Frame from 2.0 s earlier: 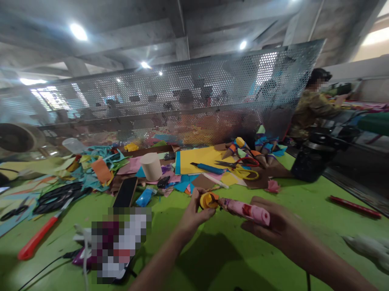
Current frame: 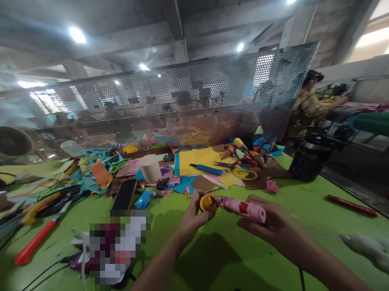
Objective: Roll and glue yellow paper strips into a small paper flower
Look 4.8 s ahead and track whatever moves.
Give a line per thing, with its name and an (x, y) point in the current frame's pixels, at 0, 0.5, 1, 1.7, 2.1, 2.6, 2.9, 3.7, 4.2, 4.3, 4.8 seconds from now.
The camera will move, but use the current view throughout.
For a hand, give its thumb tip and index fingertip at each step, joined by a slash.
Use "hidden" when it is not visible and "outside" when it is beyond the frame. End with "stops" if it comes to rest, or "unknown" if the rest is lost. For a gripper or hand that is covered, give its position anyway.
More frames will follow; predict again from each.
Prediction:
yellow rolled paper flower: (207, 203) (207, 201) (208, 203) (209, 207) (211, 210) (211, 211) (212, 214) (216, 218) stops
pink hot glue gun: (243, 209) (264, 198) (277, 212) (284, 213) stops
left hand: (215, 209)/(207, 199) (211, 209)/(205, 197) (212, 210)/(206, 197) (218, 215)/(211, 203) (221, 219)/(212, 204) (219, 219)/(211, 201) (218, 221)/(213, 202) (225, 223)/(214, 205) (226, 226)/(215, 207) stops
right hand: (237, 217)/(246, 222) (259, 208)/(258, 214) (282, 212)/(298, 228) (222, 212)/(218, 214) (226, 211)/(220, 211) (224, 212)/(219, 215) (223, 211)/(222, 214) (234, 218)/(226, 218) (236, 216)/(226, 218) (236, 216)/(228, 219) (228, 210)/(229, 217)

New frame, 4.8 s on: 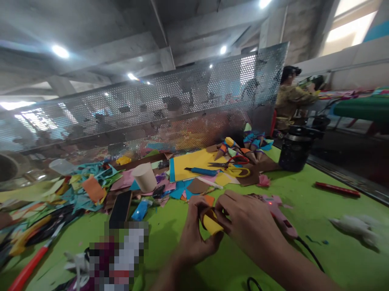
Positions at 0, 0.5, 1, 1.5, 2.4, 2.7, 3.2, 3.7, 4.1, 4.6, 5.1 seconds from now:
yellow rolled paper flower: (211, 222) (211, 221) (210, 221) (211, 222) (206, 212) (205, 210) (205, 205) (212, 211) (212, 212) (212, 214) (206, 208)
left hand: (221, 229)/(209, 209) (220, 228)/(209, 208) (221, 229)/(210, 206) (221, 231)/(210, 207) (213, 220)/(205, 205) (212, 218)/(206, 203) (213, 211)/(203, 194) (207, 213)/(209, 196) (211, 213)/(208, 198) (215, 218)/(211, 202) (216, 218)/(208, 199)
right hand: (222, 211)/(223, 217) (221, 208)/(222, 216) (217, 209)/(216, 211) (216, 213)/(216, 214) (217, 205)/(214, 206) (218, 204)/(212, 203) (214, 206)/(214, 213) (223, 209)/(221, 211) (223, 208)/(220, 207) (219, 208)/(216, 207) (221, 206)/(210, 202)

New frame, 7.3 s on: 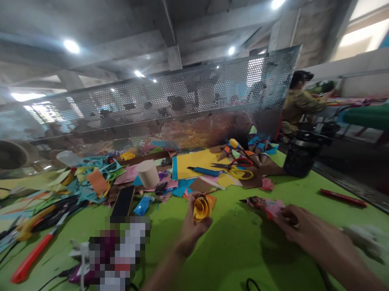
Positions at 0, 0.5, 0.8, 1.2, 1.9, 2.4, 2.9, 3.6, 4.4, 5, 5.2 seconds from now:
yellow rolled paper flower: (202, 208) (203, 209) (204, 211) (208, 212) (210, 218) (212, 221) (215, 223) (214, 222) (215, 221) (214, 217) (214, 217)
pink hot glue gun: (271, 209) (268, 199) (269, 208) (272, 229) stops
left hand: (209, 217)/(203, 197) (211, 219)/(203, 197) (214, 220)/(205, 199) (218, 223)/(207, 202) (222, 229)/(211, 203) (224, 232)/(212, 202) (226, 232)/(216, 206) (226, 233)/(216, 209) (226, 236)/(219, 210) (224, 231)/(217, 206) (224, 231)/(217, 208)
right hand: (276, 213)/(282, 217) (275, 212)/(273, 204) unknown

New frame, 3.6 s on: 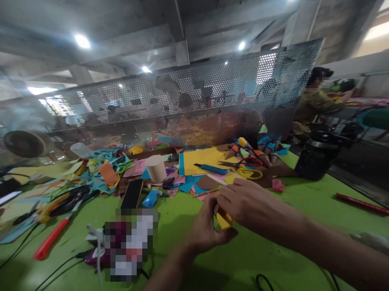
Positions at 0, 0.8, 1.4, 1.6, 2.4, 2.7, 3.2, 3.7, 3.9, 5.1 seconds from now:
yellow rolled paper flower: (224, 218) (224, 217) (224, 213) (224, 213) (224, 215) (222, 211) (213, 203) (215, 205) (215, 209) (208, 204)
left hand: (236, 230)/(225, 206) (236, 233)/(228, 208) (235, 228)/(226, 204) (234, 228)/(226, 206) (235, 229)/(228, 206) (231, 224)/(224, 202) (222, 213)/(216, 198) (224, 214)/(217, 197) (227, 220)/(218, 198) (222, 207)/(211, 196)
right hand: (226, 201)/(225, 207) (226, 205)/(225, 208) (224, 196)/(221, 197) (227, 197)/(223, 200) (226, 203)/(222, 207) (225, 194)/(215, 197) (230, 198)/(223, 198) (230, 198)/(221, 195) (225, 198)/(220, 198) (229, 220)/(216, 210)

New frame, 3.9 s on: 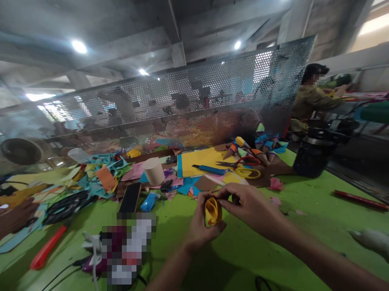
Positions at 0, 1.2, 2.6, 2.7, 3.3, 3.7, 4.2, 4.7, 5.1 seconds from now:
yellow rolled paper flower: (212, 211) (205, 206) (201, 200) (202, 199) (210, 200) (205, 196) (206, 198) (210, 200) (210, 200)
pink hot glue gun: (291, 233) (291, 233) (271, 210) (270, 210) (275, 188) (247, 189) (243, 204) (241, 205) (240, 206)
left hand: (223, 222)/(215, 199) (218, 209)/(207, 197) (206, 208)/(204, 196) (205, 208)/(206, 196) (214, 207)/(219, 197) (208, 202)/(211, 200) (211, 204)/(215, 199) (215, 206)/(219, 198) (216, 206)/(220, 195)
right hand: (221, 199)/(217, 200) (226, 222)/(213, 212) (285, 230)/(293, 232) (283, 231)/(291, 232) (287, 205)/(280, 192) (252, 195)/(253, 201) (246, 212)/(242, 206) (244, 213)/(241, 209) (243, 214)/(238, 210)

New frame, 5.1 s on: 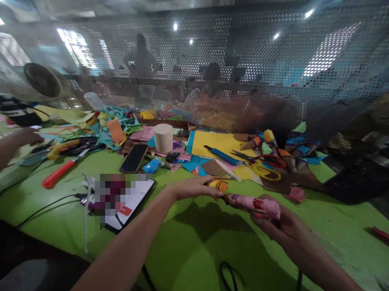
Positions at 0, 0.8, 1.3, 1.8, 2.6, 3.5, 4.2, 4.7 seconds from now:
left hand: (224, 195)/(230, 185) (224, 195)/(227, 185) (225, 195)/(227, 186) (224, 193)/(224, 186) (225, 193)/(223, 187) (225, 192)/(223, 186) stops
right hand: (252, 213)/(245, 206) (253, 211)/(251, 208) (248, 209)/(253, 216) (250, 210)/(253, 214) (251, 209)/(255, 214) (253, 208)/(252, 207) (249, 209)/(253, 214) (251, 208)/(254, 214)

